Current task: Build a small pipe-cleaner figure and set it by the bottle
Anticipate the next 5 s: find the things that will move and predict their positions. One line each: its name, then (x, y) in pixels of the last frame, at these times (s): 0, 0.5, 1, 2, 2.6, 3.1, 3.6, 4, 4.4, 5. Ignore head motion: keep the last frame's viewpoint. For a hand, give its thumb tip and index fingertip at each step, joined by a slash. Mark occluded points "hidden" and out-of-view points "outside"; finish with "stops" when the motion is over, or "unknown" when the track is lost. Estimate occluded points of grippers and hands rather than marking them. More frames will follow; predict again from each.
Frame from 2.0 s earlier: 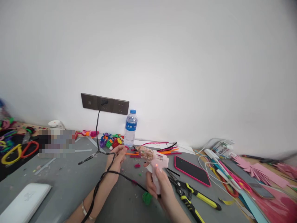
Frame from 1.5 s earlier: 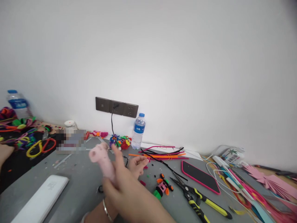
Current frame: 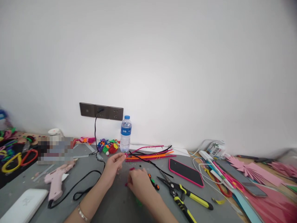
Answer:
small magenta pipe-cleaner piece: (126, 155) (130, 158) (130, 159) (132, 162) stops
small magenta pipe-cleaner piece: (127, 185) (136, 158) (140, 157) (135, 161) stops
left hand: (126, 154)/(125, 157) (130, 156)/(129, 160) (130, 158)/(129, 162) (133, 160)/(131, 165) stops
right hand: (131, 181)/(129, 184) (137, 157)/(138, 162) (140, 157)/(137, 155) (135, 162)/(137, 164) stops

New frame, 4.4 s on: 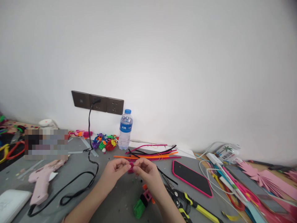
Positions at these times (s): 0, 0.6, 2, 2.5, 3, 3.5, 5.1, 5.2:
small magenta pipe-cleaner piece: (131, 165) (131, 165) (131, 164) (131, 165) (130, 165) (130, 165) (127, 160) (127, 159)
left hand: (132, 164)/(129, 168) (132, 164)/(129, 169) (131, 164)/(128, 168) (131, 163)/(129, 168) (131, 165)/(128, 169) (130, 164)/(128, 169) (126, 160)/(125, 163) (126, 160)/(125, 162)
right hand: (133, 167)/(135, 167) (133, 167)/(135, 167) (134, 165)/(136, 167) (133, 166)/(134, 165) (133, 167)/(133, 166) (133, 166)/(133, 166) (21, 213)/(50, 168) (26, 214)/(53, 166)

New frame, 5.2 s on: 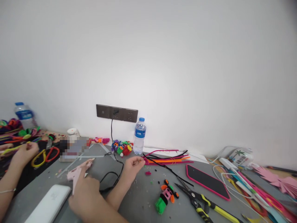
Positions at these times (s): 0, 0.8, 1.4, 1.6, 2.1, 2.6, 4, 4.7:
pink hot glue gun: (78, 173) (171, 171) (176, 188) (176, 191) (172, 191) stops
small magenta pipe-cleaner piece: (146, 160) (144, 164) (143, 167) (145, 170) (146, 174) (146, 175) stops
right hand: (71, 203)/(85, 165) (160, 183)/(154, 190) (176, 199)/(161, 192) (176, 204)/(160, 196) (173, 204)/(159, 204) (172, 204)/(160, 205) (173, 207)/(160, 209) (171, 208)/(164, 219)

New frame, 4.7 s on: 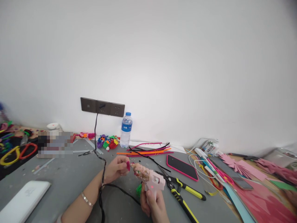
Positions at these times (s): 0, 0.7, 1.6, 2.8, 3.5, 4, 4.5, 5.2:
pink hot glue gun: (151, 178) (157, 172) (151, 167) (54, 180) (56, 171) (64, 174) hidden hidden
small magenta pipe-cleaner piece: (128, 166) (128, 161) (127, 167) (126, 163) (127, 163) (116, 166) (113, 166) (120, 174)
left hand: (127, 165)/(125, 168) (127, 159)/(126, 163) (126, 166)/(124, 166) (126, 164)/(124, 165) (126, 162)/(124, 165) (117, 164)/(112, 166) (114, 163)/(110, 166) (121, 174)/(117, 176)
right hand: (148, 191)/(142, 201) (156, 183)/(142, 176) (150, 175)/(142, 177) (58, 206)/(68, 175) (41, 204)/(57, 164) unknown

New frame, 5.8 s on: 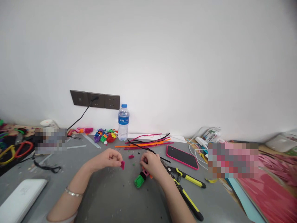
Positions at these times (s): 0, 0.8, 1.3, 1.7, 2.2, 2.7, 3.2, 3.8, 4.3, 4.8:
small magenta pipe-cleaner piece: (123, 165) (128, 164) (128, 164) (128, 164) (128, 163) (129, 163) (129, 163) (130, 163) (130, 162) (130, 159)
tiny black bead: (142, 161) (130, 161) (130, 161) (130, 161) (130, 162) (131, 161) (132, 161) hidden hidden (132, 159)
left hand: (123, 165)/(119, 165) (127, 163)/(123, 165) (128, 163)/(123, 165) (127, 163)/(124, 165) (127, 161)/(124, 164) (128, 161)/(125, 164) (128, 161)/(125, 164) (128, 163)/(125, 165) (128, 162)/(126, 164) (128, 159)/(126, 162)
right hand: (144, 162)/(142, 164) (132, 157)/(133, 166) (132, 158)/(135, 167) (131, 158)/(134, 166) (134, 156)/(137, 162) (142, 151)/(142, 153) (133, 159)/(134, 162) (133, 160)/(134, 165) (132, 160)/(133, 163) (143, 148)/(144, 152)

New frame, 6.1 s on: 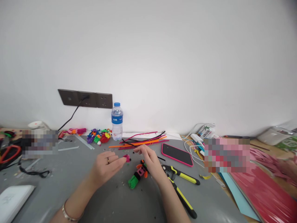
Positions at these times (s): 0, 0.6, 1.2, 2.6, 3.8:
small magenta pipe-cleaner piece: (128, 159) (129, 160) (127, 171) (124, 169) (124, 169)
small magenta pipe-cleaner piece: (125, 157) (125, 157) (125, 157) (125, 152) (135, 148)
left hand: (122, 160)/(125, 161) (124, 160)/(126, 163) (120, 169)/(121, 175) (123, 153)/(124, 155) (113, 143)/(114, 140)
right hand: (142, 146)/(134, 152) (141, 148)/(135, 151) (142, 147)/(137, 149) (136, 153)/(132, 153) (135, 149)/(137, 149)

